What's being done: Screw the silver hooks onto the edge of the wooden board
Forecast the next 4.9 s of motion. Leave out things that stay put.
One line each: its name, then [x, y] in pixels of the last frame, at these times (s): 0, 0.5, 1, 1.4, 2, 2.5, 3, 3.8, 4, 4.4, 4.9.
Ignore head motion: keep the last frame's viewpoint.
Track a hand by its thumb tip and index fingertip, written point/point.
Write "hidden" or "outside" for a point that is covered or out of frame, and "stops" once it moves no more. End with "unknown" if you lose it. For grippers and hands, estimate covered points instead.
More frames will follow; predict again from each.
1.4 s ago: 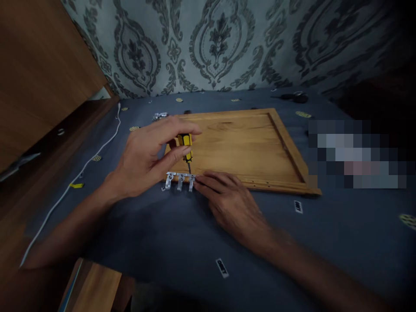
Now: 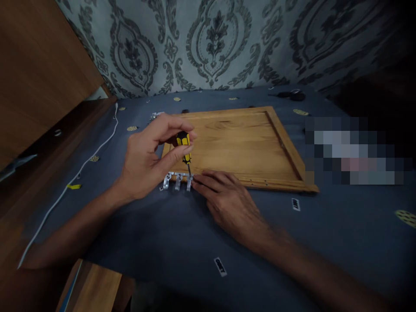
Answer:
yellow and black screwdriver: [185, 150] [187, 151] [183, 148] [182, 149] [186, 153] [187, 153] [188, 155] [186, 152] [171, 143] [181, 145] [147, 143]
left hand: [194, 146]/[196, 132] [192, 152]/[200, 136] [189, 143]/[196, 130] [191, 147]/[198, 134] [195, 150]/[200, 140] [196, 151]/[198, 146] [194, 152]/[198, 147] [195, 148]/[198, 141] [179, 128]/[183, 118] [181, 148]/[191, 148] [161, 127]/[163, 124]

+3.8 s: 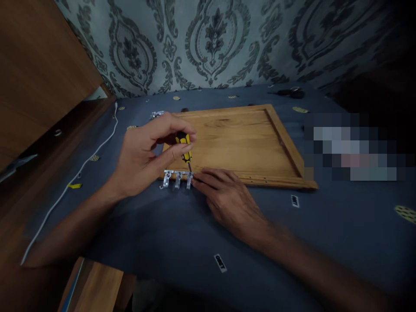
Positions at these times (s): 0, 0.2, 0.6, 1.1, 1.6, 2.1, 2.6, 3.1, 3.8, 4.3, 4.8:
yellow and black screwdriver: [185, 149] [171, 139] [180, 143] [147, 141] [154, 130] [180, 147] [185, 150] [187, 149] [188, 151] stops
left hand: [194, 145]/[197, 138] [178, 125]/[182, 115] [181, 146]/[191, 145] [161, 125]/[162, 122] [162, 103]/[158, 103] [187, 135]/[191, 131] [189, 141]/[196, 137] [194, 144]/[197, 135] [196, 142]/[198, 135] [204, 141]/[203, 137] [200, 143]/[204, 134]

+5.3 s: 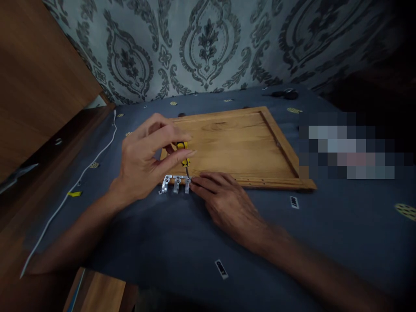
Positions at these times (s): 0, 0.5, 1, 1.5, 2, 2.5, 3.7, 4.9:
left hand: [193, 148]/[196, 142] [191, 144]/[193, 137] [190, 147]/[194, 140] [188, 146]/[194, 136] [190, 149]/[190, 138] [191, 151]/[192, 143] [191, 149]/[197, 132] [194, 152]/[187, 144]

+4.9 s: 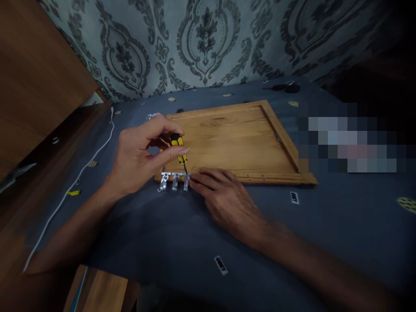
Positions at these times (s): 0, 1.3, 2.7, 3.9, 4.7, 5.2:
left hand: [191, 149]/[184, 140] [183, 146]/[190, 135] [193, 155]/[185, 148] [188, 149]/[189, 138] [187, 149]/[181, 139] [186, 151]/[192, 143]

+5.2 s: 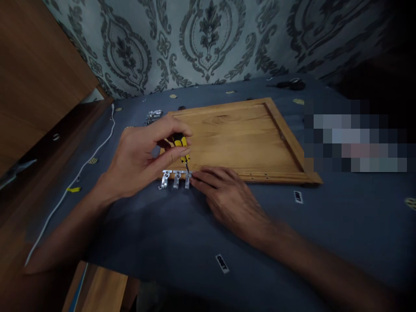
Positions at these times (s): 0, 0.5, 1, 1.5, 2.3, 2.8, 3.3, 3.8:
yellow and black screwdriver: [183, 150] [182, 150] [182, 150] hidden [178, 149] [183, 149] hidden [152, 132]
left hand: [189, 147]/[195, 140] [189, 149]/[191, 143] [194, 148]/[186, 143] [183, 137]/[180, 129] [187, 144]/[185, 139] [189, 146]/[190, 138] [169, 124]/[171, 118] [170, 130]/[171, 125]

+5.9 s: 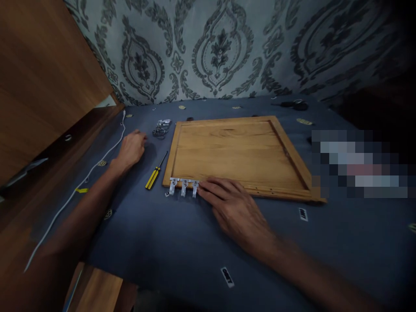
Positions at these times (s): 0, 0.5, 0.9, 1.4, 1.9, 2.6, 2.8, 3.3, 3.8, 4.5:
left hand: [144, 141]/[149, 144] [191, 158]/[186, 156] [199, 176]/[199, 177] [196, 177]/[197, 181] [196, 182]/[195, 184] [197, 183]/[196, 186] [198, 183]/[196, 186] [198, 183]/[196, 186] [198, 184]/[197, 187] [200, 185]/[199, 187]

